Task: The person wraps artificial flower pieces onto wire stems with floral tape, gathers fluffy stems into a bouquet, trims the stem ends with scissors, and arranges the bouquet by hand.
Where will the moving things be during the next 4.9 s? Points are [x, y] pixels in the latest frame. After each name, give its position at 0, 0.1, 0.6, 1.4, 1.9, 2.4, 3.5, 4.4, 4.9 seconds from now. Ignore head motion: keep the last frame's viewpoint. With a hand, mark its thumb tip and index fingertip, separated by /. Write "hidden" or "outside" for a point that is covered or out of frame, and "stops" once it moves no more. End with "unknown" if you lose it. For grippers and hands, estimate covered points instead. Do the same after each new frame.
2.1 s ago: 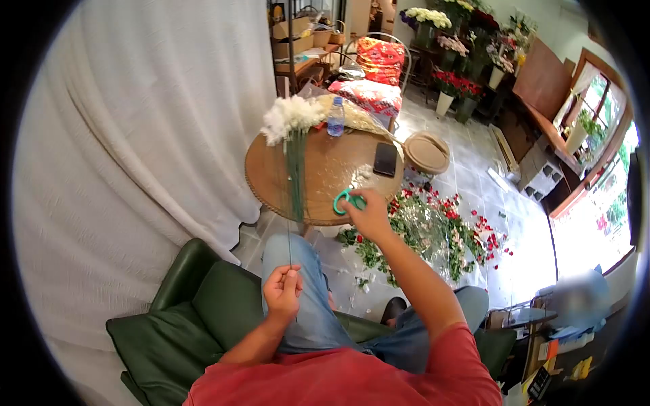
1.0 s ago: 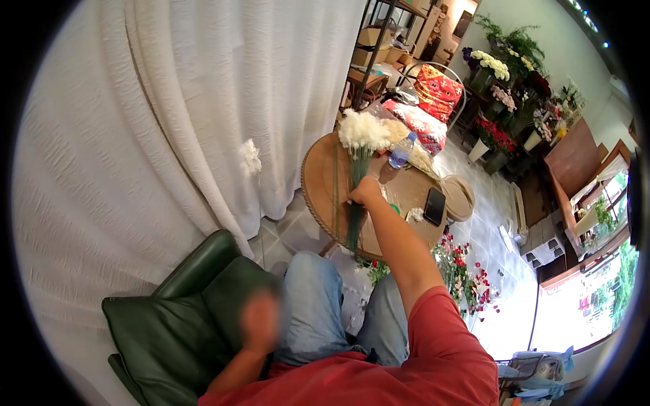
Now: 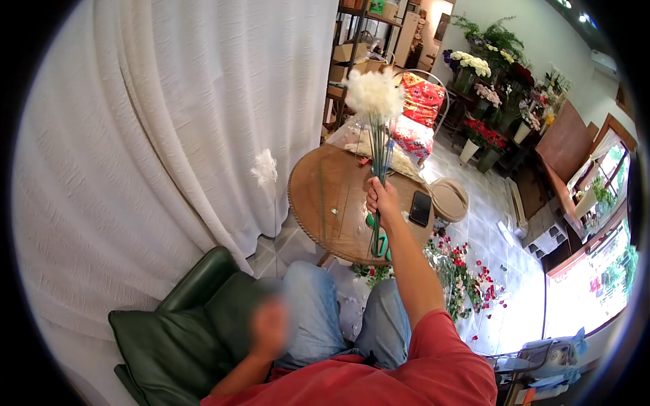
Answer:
bunch of fluffy white flowers on green wire stems: [379, 147] [387, 147] [390, 173] [427, 185] [421, 266] [438, 279] [444, 283] [458, 289] [460, 287]
single wire stem with fluffy white tip: [271, 225] [280, 225] [333, 179] [299, 189] [307, 286] [375, 253] hidden hidden hidden
left hand: [281, 308]/[283, 305] [285, 304]/[287, 301] [355, 218]/[349, 221] [339, 276]/[338, 271] [340, 345]/[338, 347] [400, 321]/[399, 316] [381, 360]/[381, 355] [380, 354]/[379, 354] [424, 283]/[427, 279]
right hand: [375, 178]/[370, 183] [381, 177]/[375, 182] [388, 205]/[380, 208] [410, 221]/[400, 219] [399, 318]/[389, 314] [397, 341]/[390, 336] [390, 348]/[389, 343] [392, 351]/[393, 347] [390, 355]/[391, 351]

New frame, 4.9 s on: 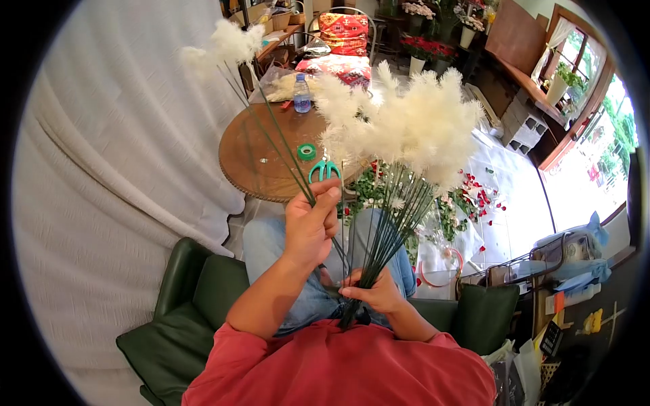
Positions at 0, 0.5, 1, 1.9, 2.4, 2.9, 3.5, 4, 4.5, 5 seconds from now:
left hand: [332, 190]/[339, 185] [336, 191]/[340, 192] [329, 188]/[338, 187] [339, 207]/[333, 207] [317, 269]/[316, 267] [335, 294]/[337, 288] [337, 296]/[338, 297] [342, 293]/[341, 291] [338, 291]/[336, 289] [331, 287]/[334, 284]
right hand: [345, 291]/[346, 286] [344, 296]/[346, 290] [340, 286]/[339, 279] [338, 289]/[342, 283] [340, 287]/[342, 281] [345, 284]/[341, 278] [350, 284]/[344, 273] [353, 284]/[349, 271] [353, 282]/[353, 275] [355, 281]/[355, 268]

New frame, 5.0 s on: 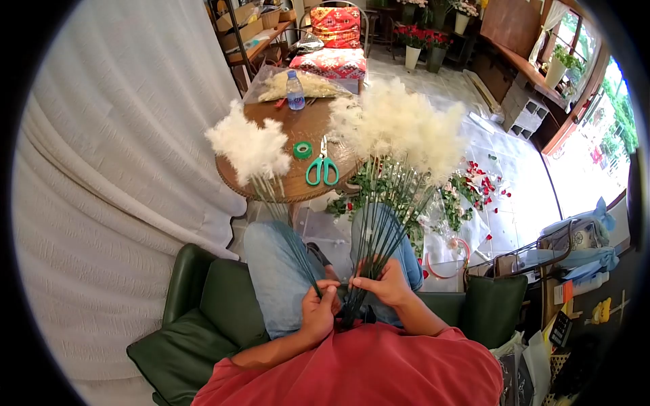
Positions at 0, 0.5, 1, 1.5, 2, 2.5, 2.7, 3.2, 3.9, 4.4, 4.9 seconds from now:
bunch of fluffy white flowers on green wire stems: [392, 190] [392, 189] [397, 192] [385, 192] [390, 193] [388, 190] [390, 190] [393, 190] [385, 190] [391, 192] [409, 194]
left hand: [332, 288]/[335, 285] [343, 294]/[341, 293] [323, 288]/[325, 288] [337, 291]/[336, 295] [332, 290]/[334, 294] [341, 291]/[340, 290] [343, 292]/[341, 291] [341, 296]/[339, 292] [341, 297]/[339, 296] [330, 291]/[325, 303] [328, 288]/[323, 299]
right hand: [356, 281]/[356, 267] [352, 285]/[353, 275] [355, 280]/[357, 274] [347, 282]/[348, 274] [353, 272]/[350, 271] [347, 277]/[345, 271] [348, 279]/[346, 272] [352, 276]/[348, 271] [348, 281]/[344, 273] [351, 273]/[348, 267] [368, 268]/[365, 263]

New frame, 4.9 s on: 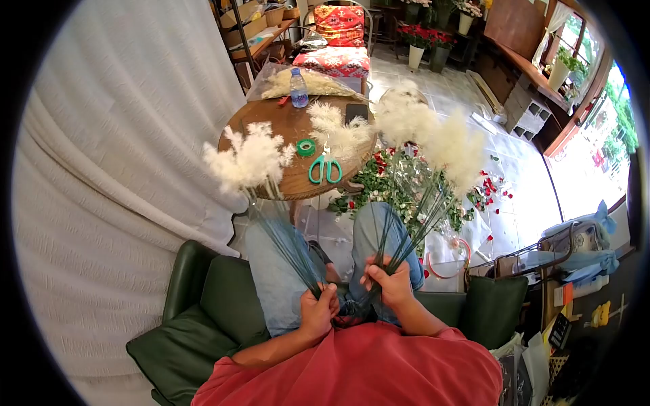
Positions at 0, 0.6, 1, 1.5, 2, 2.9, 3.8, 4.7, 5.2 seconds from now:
bunch of fluffy white flowers on green wire stems: [412, 193] [420, 182] [396, 183] [411, 193] [431, 198] [424, 199] [358, 191] [354, 195] [350, 192]
left hand: [330, 286]/[325, 298] [329, 284]/[332, 295] [350, 295]/[345, 288] [339, 300]/[337, 296] [335, 299]/[331, 296] [322, 277]/[321, 274] [350, 268]/[348, 266] [345, 274]/[344, 276] [347, 272]/[346, 267]
right hand: [371, 267]/[368, 262] [374, 261]/[369, 256] [349, 271]/[350, 267] [377, 248]/[369, 253] [413, 228]/[407, 228] [383, 242]/[387, 244] [347, 254]/[353, 254] [352, 260]/[345, 251] [347, 252]/[342, 243]

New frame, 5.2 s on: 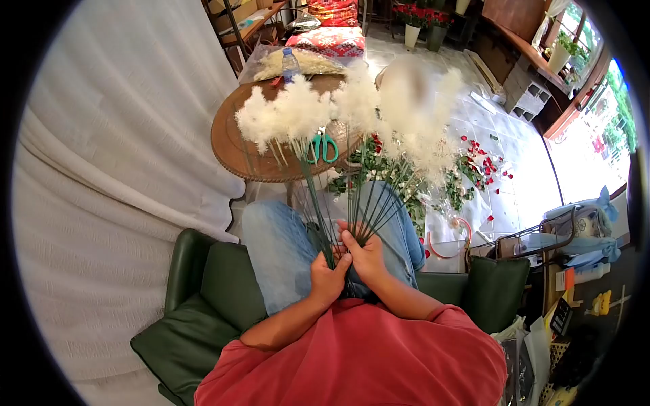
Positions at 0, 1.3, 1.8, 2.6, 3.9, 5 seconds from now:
bunch of fluffy white flowers on green wire stems: [347, 171] [264, 63] [261, 58] [265, 47] [263, 84] [288, 75]
left hand: [347, 254]/[345, 249] [287, 113]/[289, 110] [295, 136]/[293, 137] [295, 166]/[294, 179] [306, 217]/[302, 236] [317, 226]/[312, 243]
right hand: [346, 233]/[341, 224] [245, 99]/[257, 105] [251, 112]/[262, 119] [245, 126]/[256, 132] [277, 86]/[281, 81] [355, 117]/[367, 88]

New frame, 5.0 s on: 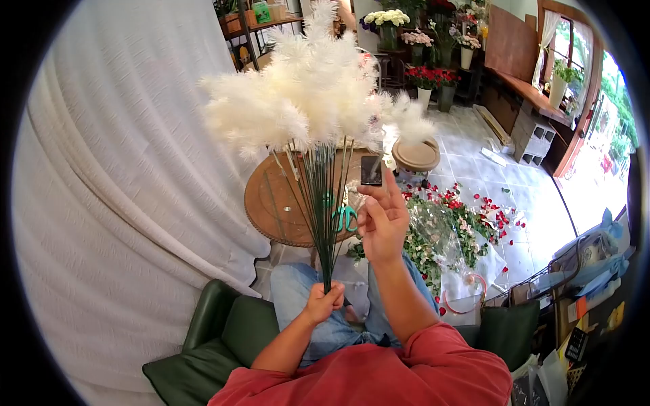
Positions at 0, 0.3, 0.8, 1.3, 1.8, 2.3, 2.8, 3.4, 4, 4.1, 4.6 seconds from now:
teal-handled scissors: [344, 212] [344, 212] [344, 212] [350, 212] [344, 252] [396, 290] [404, 283] [412, 278] [352, 245] [335, 233] [340, 217]
bunch of fluffy white flowers on green wire stems: [317, 157] [330, 161] [346, 166] [413, 165] [431, 168] [418, 175] [415, 181] [420, 183] [432, 181] stops
left hand: [340, 284]/[334, 298] [345, 287]/[336, 300] [353, 299]/[354, 291] [352, 222]/[340, 217] [343, 272]/[338, 261] [379, 320]/[385, 299] [386, 305]/[389, 289] [389, 302]/[390, 289] [344, 264]/[335, 257] [329, 244]/[319, 242] [334, 215]/[329, 210]
right hand: [370, 198]/[379, 174] [350, 220]/[343, 208] [326, 253]/[339, 266] [377, 238]/[379, 255] [383, 238]/[385, 257] [372, 250]/[373, 276] [362, 269]/[367, 270] [369, 259]/[371, 275] [378, 250]/[379, 271] [379, 252]/[380, 272] [375, 262]/[381, 282]

